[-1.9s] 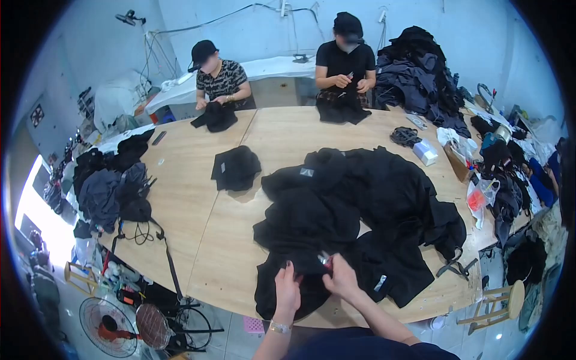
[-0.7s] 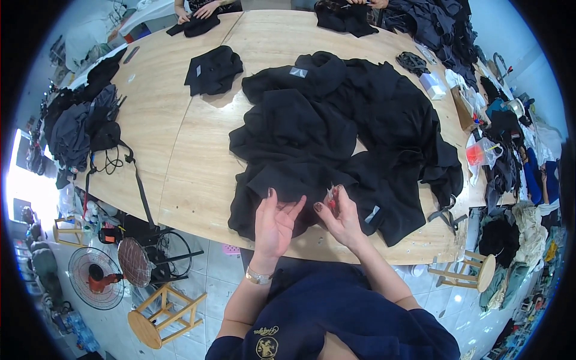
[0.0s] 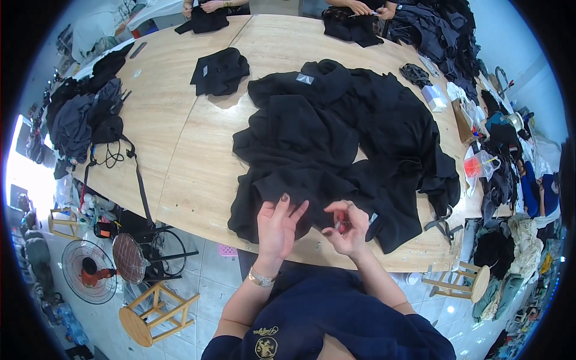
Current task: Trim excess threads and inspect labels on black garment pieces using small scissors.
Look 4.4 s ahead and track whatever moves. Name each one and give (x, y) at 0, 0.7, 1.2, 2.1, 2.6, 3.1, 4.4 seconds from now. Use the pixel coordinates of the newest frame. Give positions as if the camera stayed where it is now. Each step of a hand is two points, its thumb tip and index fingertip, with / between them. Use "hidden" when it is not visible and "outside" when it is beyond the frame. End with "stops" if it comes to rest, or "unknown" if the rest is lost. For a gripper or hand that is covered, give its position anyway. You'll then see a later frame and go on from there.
red-handled thread snips: (341, 223) (314, 205) (315, 203) (314, 201) (309, 201) (309, 202) (323, 193)
left hand: (285, 197)/(288, 193) (283, 199)/(286, 192) (282, 200)/(284, 191) (283, 198)/(283, 189) (281, 198)/(284, 190) (275, 201)/(279, 210) (287, 198)/(290, 197)
right hand: (321, 223)/(332, 215) (307, 211)/(321, 209) (307, 211)/(321, 207) (306, 206)/(317, 205) (301, 209)/(318, 207) (299, 203)/(305, 189) (316, 195)/(318, 184)

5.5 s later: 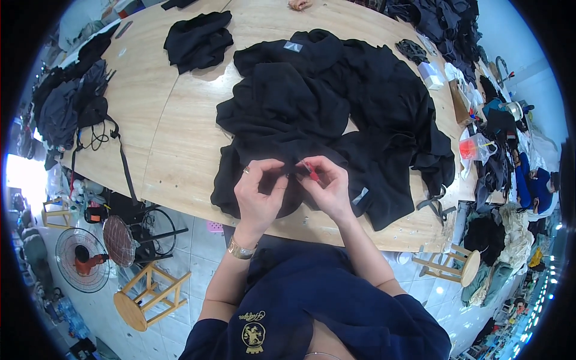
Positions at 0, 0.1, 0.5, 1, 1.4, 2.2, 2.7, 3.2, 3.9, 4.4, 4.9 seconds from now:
red-handled thread snips: (311, 171) (314, 164) (322, 155) (312, 150) (299, 175) (300, 170) (301, 171) (305, 169) (306, 176) (316, 175) (305, 175)
left hand: (283, 177)/(279, 166) (287, 174)/(283, 162) (273, 170)/(272, 169) (264, 162)/(266, 158) (267, 157)/(271, 160) (261, 154)/(264, 161) (261, 155)/(263, 164) (267, 158)/(265, 168) (273, 156)/(268, 165) (269, 154)/(265, 163) (274, 161)/(268, 169)
right hand: (299, 177)/(299, 165) (302, 173)/(300, 163) (313, 166)/(307, 156) (299, 156)/(298, 151) (288, 173)/(293, 166) (290, 181)/(306, 172) (289, 180)/(308, 171) (293, 179)/(311, 171) (294, 175)/(292, 165) (303, 184)/(319, 179) (298, 183)/(314, 176)

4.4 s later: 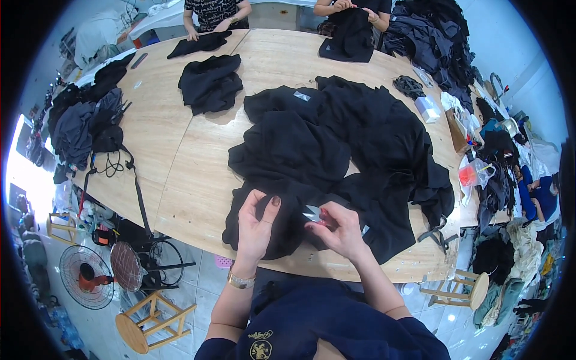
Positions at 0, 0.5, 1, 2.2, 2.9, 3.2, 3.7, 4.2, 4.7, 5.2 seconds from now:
red-handled thread snips: (319, 216) (309, 217) (318, 208) (332, 218) (318, 208) (315, 204) (304, 193) (316, 199) (306, 213) (310, 200)
left hand: (277, 198)/(273, 206) (281, 204)/(276, 212) (281, 204)/(276, 213) (274, 193)/(268, 201) (274, 195)/(272, 198) (274, 197)/(271, 191) (286, 209)/(292, 206) (284, 204)/(283, 204) (287, 204)/(286, 206) (295, 204)/(296, 204)
right hand: (308, 225)/(322, 219) (303, 224)/(317, 217) (310, 216)/(319, 215) (314, 222)/(316, 221) (302, 210)/(309, 197) (306, 205)/(305, 196) (297, 197)/(296, 192) (308, 201)/(311, 206) (301, 217)/(313, 218) (309, 203)/(312, 201)

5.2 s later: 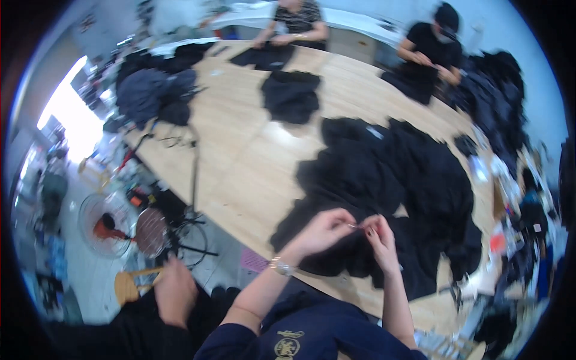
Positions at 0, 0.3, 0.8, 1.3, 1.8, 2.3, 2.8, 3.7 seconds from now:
red-handled thread snips: (366, 227) (389, 230) (407, 227) (362, 226) (327, 275) (359, 233) (314, 270) (443, 256)
black garment piece: (329, 234) (331, 230) (345, 239) (338, 227) (338, 230) (329, 233) (327, 230) (349, 248)
left hand: (352, 227)/(352, 227) (344, 229)/(349, 215) (311, 227)/(308, 223) (318, 208)/(333, 208) (310, 210)/(325, 207) (326, 231)/(325, 224) (312, 224)/(322, 230) (299, 229)/(299, 229)
right hand: (365, 229)/(367, 229) (380, 224)/(387, 231) (400, 219)/(406, 225) (341, 234)/(359, 230) (324, 271)/(330, 268) (343, 232)/(356, 231) (321, 265)/(323, 262) (425, 248)/(432, 260)

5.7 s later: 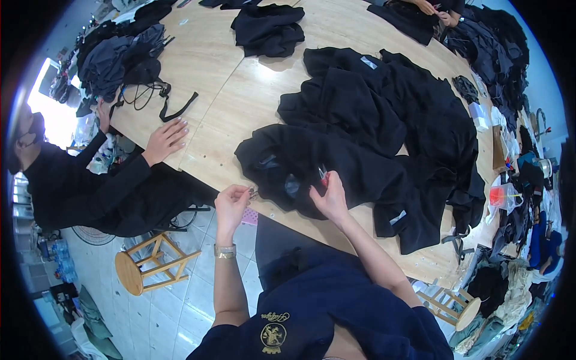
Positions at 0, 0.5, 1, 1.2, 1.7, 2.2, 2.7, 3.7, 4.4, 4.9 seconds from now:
red-handled thread snips: (324, 177) (341, 178) (332, 188) (329, 190) (339, 186) (339, 187) (369, 178) hidden (370, 163) (371, 164)
left hand: (249, 191)/(248, 191) (210, 180)/(203, 179) (315, 213)/(312, 206) (289, 200)/(288, 190) (255, 186)/(257, 194) (298, 202)/(299, 213) (284, 186)/(301, 185) (287, 196)/(297, 199) (299, 177)/(293, 158) (269, 147)/(277, 149)
right hand: (310, 188)/(324, 181) (327, 180)/(334, 180) (311, 198)/(329, 192) (314, 199)/(329, 191) (324, 194)/(335, 188) (324, 195)/(337, 190) (344, 182)/(357, 181) (337, 176)/(352, 175) (352, 168)/(358, 169) (353, 164)/(361, 169)

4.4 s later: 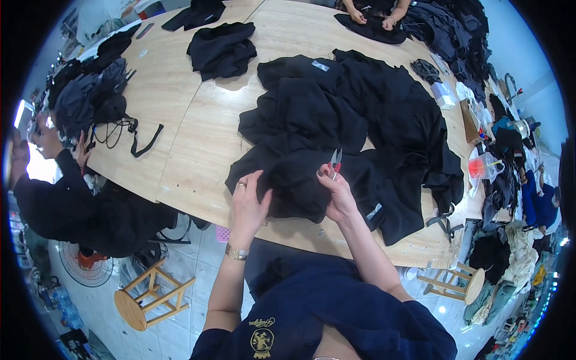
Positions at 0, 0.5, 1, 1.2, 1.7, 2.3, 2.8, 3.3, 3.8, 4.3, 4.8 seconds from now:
red-handled thread snips: (335, 164) (339, 165) (346, 167) (355, 156) (358, 154) (315, 176) (325, 173) (340, 168) (334, 187) (316, 194) (307, 192)
black garment piece: (292, 178) (287, 181) (290, 182) (295, 178) (287, 179) (277, 182) (280, 182) (281, 183) (279, 186) (272, 181) (283, 182)
left hand: (269, 189)/(260, 173) (237, 165)/(245, 166) (263, 212)/(259, 218) (252, 196)/(262, 194) (232, 179)/(247, 161) (294, 191)/(301, 189) (299, 177)/(309, 175) (305, 175)/(315, 173) (305, 179)/(308, 174) (279, 192)/(281, 187) (281, 205)/(280, 195)
right hand: (318, 173)/(324, 172) (321, 168)/(329, 172) (327, 169)/(337, 174) (335, 160)/(344, 165) (336, 158)/(347, 162) (305, 186)/(310, 178) (312, 179)/(319, 174) (318, 183)/(327, 173) (316, 200)/(320, 189) (295, 209)/(308, 205) (304, 201)/(317, 196)

